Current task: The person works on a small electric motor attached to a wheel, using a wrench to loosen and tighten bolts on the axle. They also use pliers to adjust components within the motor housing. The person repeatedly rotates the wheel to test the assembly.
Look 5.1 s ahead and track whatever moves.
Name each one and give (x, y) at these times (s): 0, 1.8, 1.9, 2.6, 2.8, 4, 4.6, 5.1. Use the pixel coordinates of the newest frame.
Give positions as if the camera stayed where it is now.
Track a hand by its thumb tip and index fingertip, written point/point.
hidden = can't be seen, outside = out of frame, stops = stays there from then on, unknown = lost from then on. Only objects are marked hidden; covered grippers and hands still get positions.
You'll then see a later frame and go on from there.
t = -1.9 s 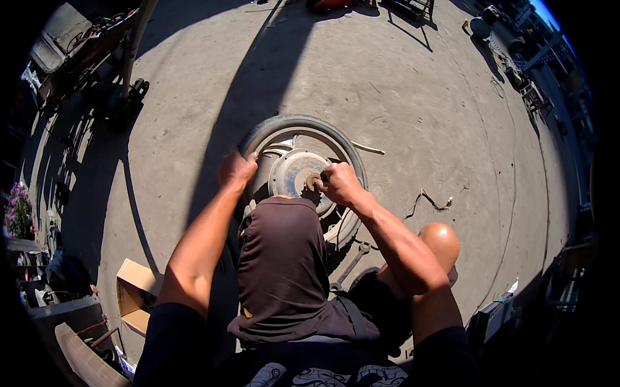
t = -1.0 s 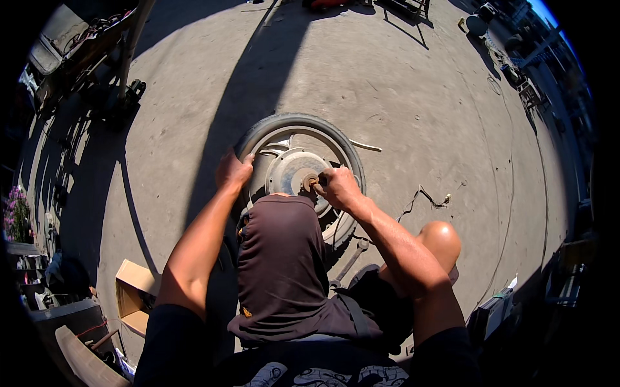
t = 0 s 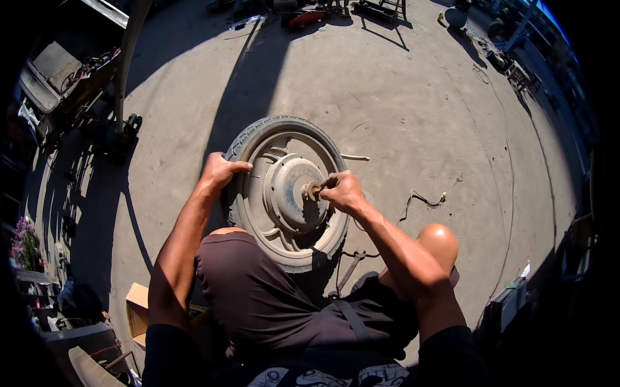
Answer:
hub motor wheel with black tire and cable: (288, 193) (332, 177) (332, 177) (329, 179) (329, 180) (322, 181) stops
metal open-end wrench: (347, 275) (350, 267) (348, 266) (360, 197) (364, 196) (366, 197) (354, 194) (356, 191)
left hand: (251, 167)/(246, 165) (360, 117)/(328, 85) (359, 116)/(327, 86) (352, 124)/(321, 88) (353, 124)/(322, 88) (344, 124)/(315, 89) stops
right hand: (320, 192)/(324, 188) (341, 273)/(345, 271) (341, 272)/(345, 270) (356, 202)/(355, 204) (357, 197)/(356, 202) (362, 202)/(362, 208) (353, 200)/(352, 207) (355, 195)/(356, 204)

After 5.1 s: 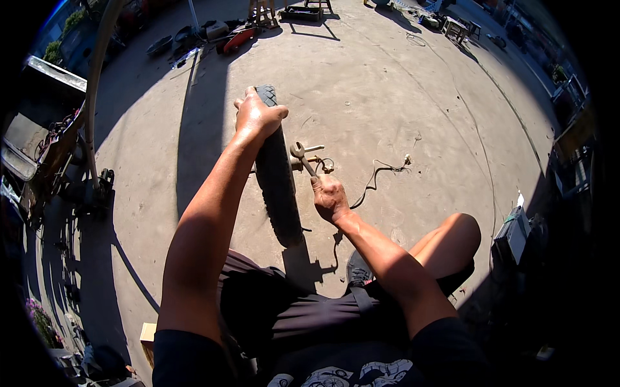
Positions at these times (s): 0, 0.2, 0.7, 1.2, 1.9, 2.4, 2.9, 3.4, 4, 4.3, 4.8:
metal open-end wrench: (311, 170) (306, 167) (327, 205) (322, 182) (324, 190) (325, 182) (315, 201) (324, 184) (334, 181) (333, 181) (317, 194)
right hand: (315, 177)/(319, 186) (310, 177)/(316, 185) (327, 212)/(336, 217) (332, 199)/(331, 198) (328, 201)/(329, 201) (331, 193)/(330, 194) (323, 206)/(323, 207) (332, 199)/(331, 198) (335, 187)/(342, 190) (332, 190)/(341, 200) (322, 202)/(327, 204)

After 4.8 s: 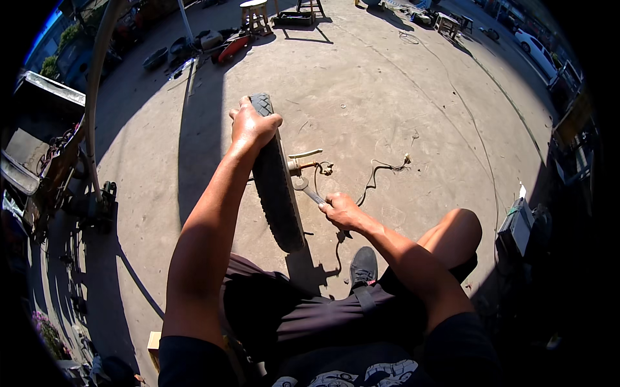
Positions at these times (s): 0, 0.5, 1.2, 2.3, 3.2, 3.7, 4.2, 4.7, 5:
metal open-end wrench: (316, 197) (322, 186) (331, 179) (316, 169) (332, 172) (328, 193) (329, 186) (327, 189) (324, 194)
right hand: (321, 205)/(327, 208) (326, 192)/(332, 196) (332, 187)/(339, 195) (313, 174)/(323, 188) (326, 176)/(331, 190) (330, 200)/(339, 203) (328, 194)/(338, 197) (327, 197)/(335, 201) (327, 200)/(337, 203)

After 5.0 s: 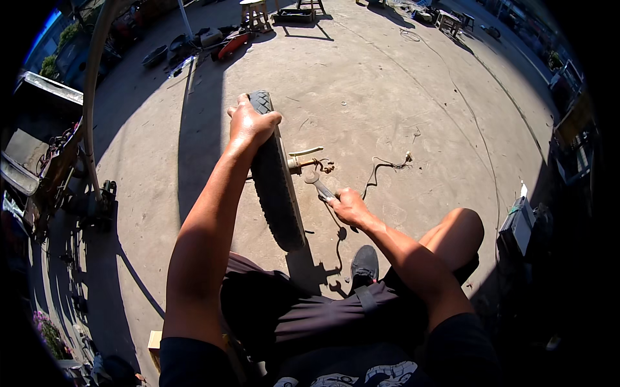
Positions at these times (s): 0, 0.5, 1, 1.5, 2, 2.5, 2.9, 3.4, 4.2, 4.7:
metal open-end wrench: (325, 193) (313, 172) (317, 168) (322, 178) (325, 188) (327, 186) (327, 187) (334, 184) (321, 177) (319, 176)
right hand: (329, 198)/(338, 202) (316, 178)/(321, 192) (316, 178)/(325, 192) (319, 186)/(327, 195) (326, 194)/(332, 203) (327, 192)/(333, 201) (328, 195)/(335, 201) (331, 192)/(339, 202) (320, 182)/(328, 197) (315, 181)/(321, 193)

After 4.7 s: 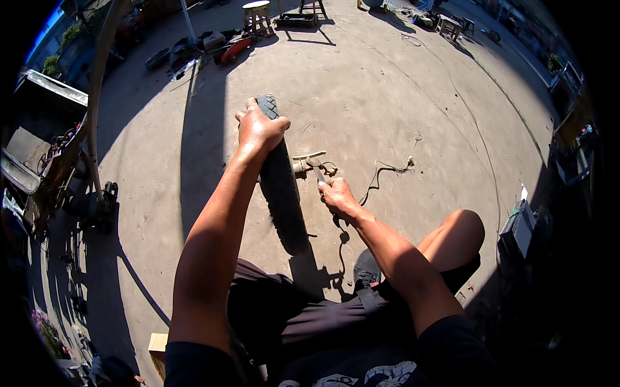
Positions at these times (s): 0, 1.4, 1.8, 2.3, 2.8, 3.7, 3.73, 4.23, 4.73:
metal open-end wrench: (322, 178) (319, 194) (323, 187) (326, 193) (340, 182) (330, 185) (322, 185) (314, 170) (317, 186)
right hand: (318, 182)/(324, 195) (323, 198)/(327, 198) (325, 192)/(330, 194) (332, 200)/(336, 201) (339, 189)/(344, 195) (329, 190)/(335, 199) (327, 188)/(334, 198) (317, 177)/(321, 188) (320, 188)/(327, 200)

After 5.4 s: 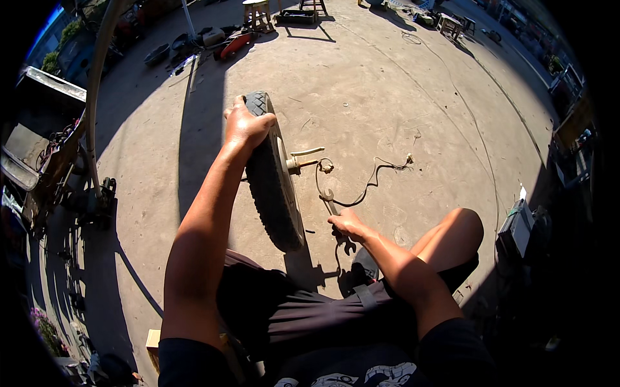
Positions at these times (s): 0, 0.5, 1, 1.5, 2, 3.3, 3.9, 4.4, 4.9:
hub motor wheel with black tire and cable: (272, 173) (267, 175) (257, 181) stops
metal open-end wrench: (335, 214) (327, 258) stops
left hand: (270, 120)/(241, 100) (255, 129)/(229, 107) (241, 143)/(216, 119) (242, 143)/(217, 119) (248, 139)/(222, 115) (245, 140)/(220, 115) (249, 137)/(222, 115) (244, 140)/(220, 117) (238, 142)/(216, 120)
right hand: (330, 217)/(336, 227) (319, 176)/(324, 166) (316, 179)/(314, 171) (317, 180)/(316, 174) (333, 172)/(330, 163) (289, 171)/(297, 168) (293, 171)/(298, 167) (299, 184)/(300, 188) (291, 177)/(290, 177)

